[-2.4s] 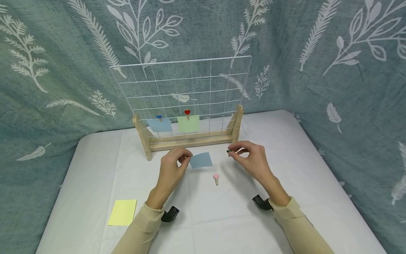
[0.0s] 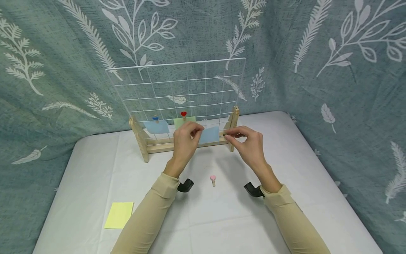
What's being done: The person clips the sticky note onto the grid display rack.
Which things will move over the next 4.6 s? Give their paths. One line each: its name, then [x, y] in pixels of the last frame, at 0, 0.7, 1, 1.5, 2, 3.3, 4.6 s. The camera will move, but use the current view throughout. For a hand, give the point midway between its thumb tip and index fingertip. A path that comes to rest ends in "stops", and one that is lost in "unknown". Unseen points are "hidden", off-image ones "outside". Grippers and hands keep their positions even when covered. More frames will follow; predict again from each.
blue sticky note: [209, 135] [211, 128] [213, 125] stops
dark green heart clothespin: [224, 135] [223, 132] [224, 130] [221, 128] [219, 121] [214, 113] [215, 115]
left hand: [207, 129] [209, 122] [209, 118] [210, 117] stops
right hand: [230, 134] [229, 130] [230, 129] [227, 126] [225, 120] [220, 112] [221, 113]

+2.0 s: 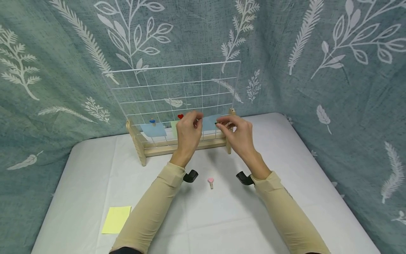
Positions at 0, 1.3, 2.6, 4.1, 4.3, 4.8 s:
dark green heart clothespin: [216, 123] [211, 116] stops
left hand: [207, 118] [206, 116] [207, 116] [194, 127] [191, 131] [187, 142]
right hand: [222, 122] [216, 114] [217, 115] [216, 155] [214, 160] [211, 172]

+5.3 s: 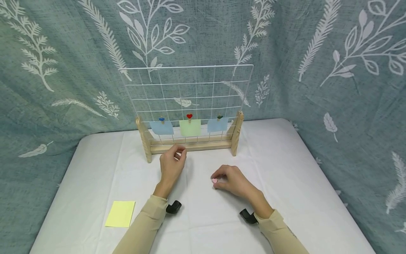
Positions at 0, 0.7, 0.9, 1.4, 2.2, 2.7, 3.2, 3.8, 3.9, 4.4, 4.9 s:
pink heart clothespin: [214, 183] [215, 185] [216, 186] [218, 187] [223, 188] stops
left hand: [191, 149] [186, 162] [186, 167] [186, 174] [183, 183] [179, 187] [158, 181] [122, 184] [119, 186] [122, 198] [123, 201]
right hand: [217, 180] [219, 181] [220, 182] [222, 182] [227, 183] stops

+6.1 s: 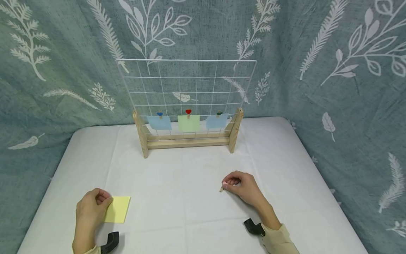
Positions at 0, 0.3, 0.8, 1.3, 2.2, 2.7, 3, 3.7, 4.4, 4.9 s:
pink heart clothespin: [223, 186] [223, 187] [223, 187] [223, 186] [224, 186] [224, 186] [224, 187] [221, 173] [214, 152] [216, 132]
yellow sticky note: [116, 210] [116, 209] [118, 209] [125, 201] [143, 178] [155, 162] [158, 155] [162, 147] [167, 141] [174, 134]
left hand: [117, 196] [119, 195] [118, 194] [124, 185] [141, 166] [153, 151] [157, 145] [163, 136] [168, 130] [173, 122]
right hand: [228, 181] [228, 181] [228, 181] [228, 181] [229, 181] [229, 181] [229, 181] [227, 169] [222, 150] [224, 130]

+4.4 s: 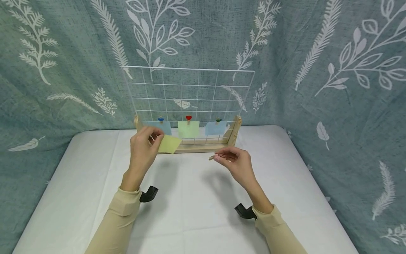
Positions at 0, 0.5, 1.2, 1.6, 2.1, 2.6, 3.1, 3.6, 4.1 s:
pink heart clothespin: [213, 157] [215, 137] [213, 121] [215, 117] [215, 112] [215, 110] [215, 104] [212, 100] [210, 99]
yellow sticky note: [169, 144] [176, 138] [183, 128] [189, 124] [196, 116] [201, 113] [204, 110] stops
left hand: [169, 134] [174, 127] [180, 118] [186, 113] [193, 106] [197, 104] [200, 101] stops
right hand: [221, 155] [223, 135] [222, 121] [224, 117] [223, 112] [224, 109] [223, 104] [220, 100] [217, 99]

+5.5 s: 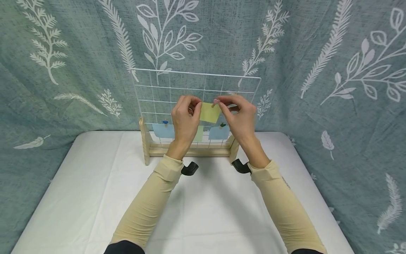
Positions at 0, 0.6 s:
right hand: [223, 102] [230, 116]

